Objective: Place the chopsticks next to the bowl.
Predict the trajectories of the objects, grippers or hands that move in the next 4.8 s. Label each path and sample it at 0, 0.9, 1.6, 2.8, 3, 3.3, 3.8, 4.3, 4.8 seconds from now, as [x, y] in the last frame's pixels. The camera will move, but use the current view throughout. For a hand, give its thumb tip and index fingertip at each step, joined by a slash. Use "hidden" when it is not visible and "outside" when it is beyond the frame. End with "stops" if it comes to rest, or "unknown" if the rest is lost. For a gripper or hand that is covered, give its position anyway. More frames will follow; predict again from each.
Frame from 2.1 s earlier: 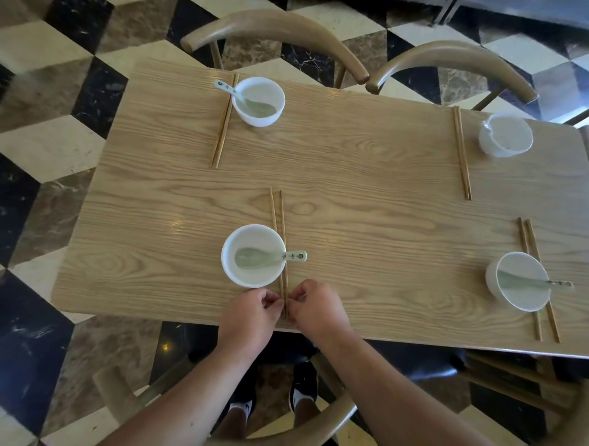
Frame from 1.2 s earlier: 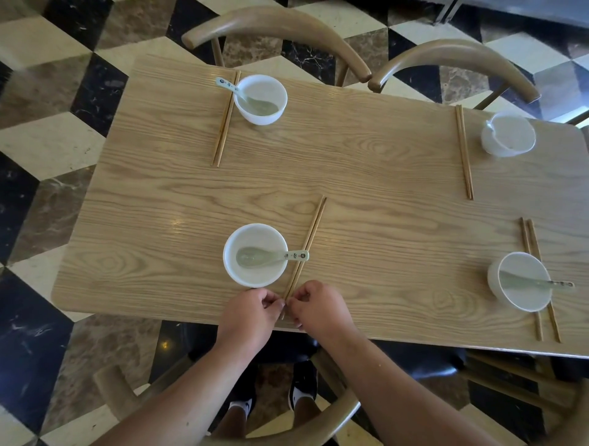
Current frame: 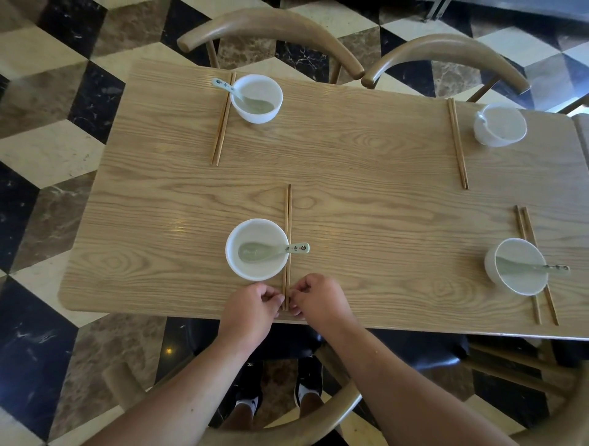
pair of wooden chopsticks: [288, 246] [288, 252] [287, 251] [421, 248] stops
pair of wooden chopsticks: [536, 264] [536, 264] [536, 264] [536, 264] [536, 264] [536, 264] [572, 284] [566, 291] [544, 261]
left hand: [281, 294]/[281, 299] [282, 296]/[282, 304] [282, 297]/[282, 304] outside/[578, 377] [579, 345]/[534, 327] [571, 322]/[526, 305] [559, 309]/[550, 309] [547, 308]/[538, 296] [554, 299]/[538, 295]
right hand: [294, 296]/[293, 297] [295, 296]/[292, 298] [295, 297]/[292, 300] outside outside outside outside outside [563, 288]/[570, 291]

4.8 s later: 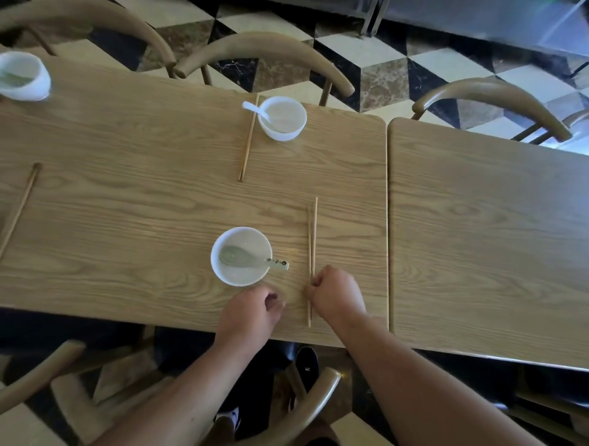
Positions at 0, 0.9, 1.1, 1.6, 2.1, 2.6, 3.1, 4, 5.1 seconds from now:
pair of wooden chopsticks: [312, 260] [289, 256] stops
left hand: [283, 297]/[278, 293] [272, 300]/[270, 301] [271, 300]/[271, 301] [271, 301]/[271, 302] [273, 301]/[272, 302] [273, 300]/[273, 303] [273, 302]/[273, 304] [274, 304]/[273, 303] [272, 301]/[277, 308]
right hand: [309, 288]/[314, 291] [288, 307]/[284, 308] [289, 304]/[284, 308] [284, 301]/[285, 307] [287, 306]/[287, 304] [287, 305]/[283, 306] [289, 305]/[284, 309] [282, 300]/[285, 305] [296, 303]/[295, 312]

